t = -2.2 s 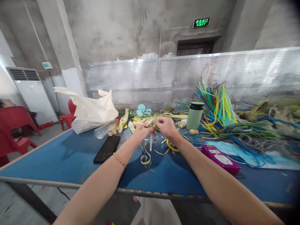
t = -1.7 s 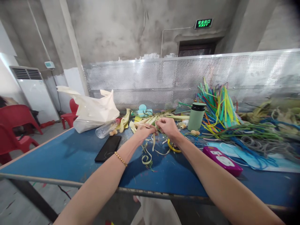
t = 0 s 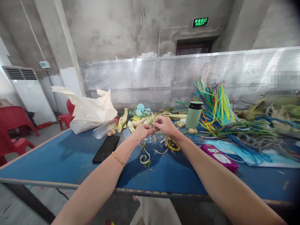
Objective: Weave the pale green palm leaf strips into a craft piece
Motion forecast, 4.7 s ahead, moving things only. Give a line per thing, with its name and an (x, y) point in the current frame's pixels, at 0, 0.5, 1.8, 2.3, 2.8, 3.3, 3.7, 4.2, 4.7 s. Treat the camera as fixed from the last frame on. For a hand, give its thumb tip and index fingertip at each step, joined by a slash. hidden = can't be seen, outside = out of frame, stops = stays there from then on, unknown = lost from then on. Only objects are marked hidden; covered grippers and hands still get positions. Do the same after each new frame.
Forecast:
pale green woven palm leaf strips: (153, 126) (154, 127) (149, 123) stops
left hand: (158, 131)/(153, 133) (159, 133)/(152, 135) (152, 128)/(151, 125) (152, 126)/(148, 126) (150, 124)/(148, 124) (154, 125)/(152, 126) (153, 129)/(152, 129) (153, 131)/(151, 132) unknown
right hand: (152, 124)/(155, 125) (152, 125)/(154, 126) (152, 126)/(150, 126) (150, 126)/(151, 129) (151, 124)/(152, 127) (152, 123)/(153, 125) (153, 125)/(153, 126) (155, 127)/(154, 127) (150, 126)/(148, 126)

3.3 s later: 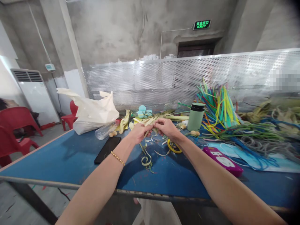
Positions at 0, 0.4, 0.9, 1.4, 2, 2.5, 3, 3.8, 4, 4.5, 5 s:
left hand: (155, 127)/(153, 127) (154, 131)/(153, 130) (155, 133)/(153, 133) unknown
right hand: (153, 125)/(155, 127) (154, 127)/(154, 128) (156, 128)/(156, 129) (152, 128)/(150, 127) (154, 126)/(155, 127) (155, 127)/(155, 128) (154, 126)/(154, 127) (151, 128)/(153, 132) (152, 128)/(154, 131) (150, 129)/(152, 133) (151, 130)/(153, 134)

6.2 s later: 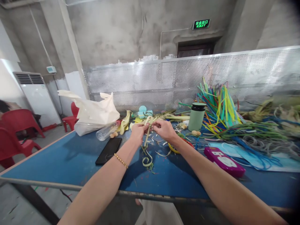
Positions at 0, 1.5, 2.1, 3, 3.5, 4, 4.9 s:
pale green woven palm leaf strips: (150, 124) (150, 126) (154, 126) (152, 126) (155, 126) (154, 126) (157, 126)
left hand: (152, 124)/(150, 125) (154, 127)/(151, 127) (154, 126)/(153, 129) (153, 135)/(152, 133) (155, 133)/(153, 133) (154, 133)/(152, 134) (156, 132)/(155, 129)
right hand: (154, 127)/(152, 128) (152, 127)/(152, 126) (151, 125)/(154, 127) (156, 127)/(152, 125) (156, 127)/(158, 128) stops

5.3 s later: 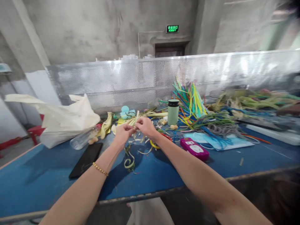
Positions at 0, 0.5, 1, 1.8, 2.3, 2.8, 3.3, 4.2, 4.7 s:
right hand: (136, 125)/(137, 126) (136, 125)/(137, 125) (135, 123)/(136, 124) (132, 124)/(134, 126) (133, 124)/(135, 126) (132, 124)/(134, 125) (137, 119)/(137, 121) (128, 129)/(131, 130) (127, 130)/(131, 133)

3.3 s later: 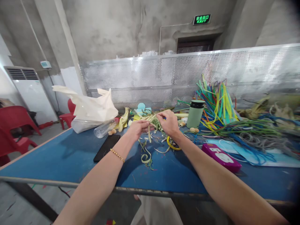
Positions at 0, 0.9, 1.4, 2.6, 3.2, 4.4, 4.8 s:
right hand: (156, 117)/(156, 119) (147, 126)/(150, 128) (146, 127)/(150, 131) (148, 126)/(151, 130) (153, 125)/(153, 127) stops

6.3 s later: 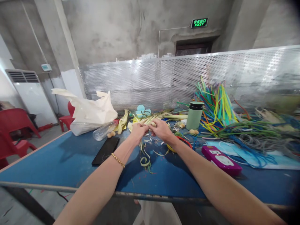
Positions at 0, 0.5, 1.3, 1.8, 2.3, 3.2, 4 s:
left hand: (150, 129)/(147, 131) (151, 129)/(150, 128) (156, 131)/(154, 133) (155, 132)/(153, 134) (155, 132)/(153, 134) (154, 129)/(152, 129) (149, 124)/(146, 124)

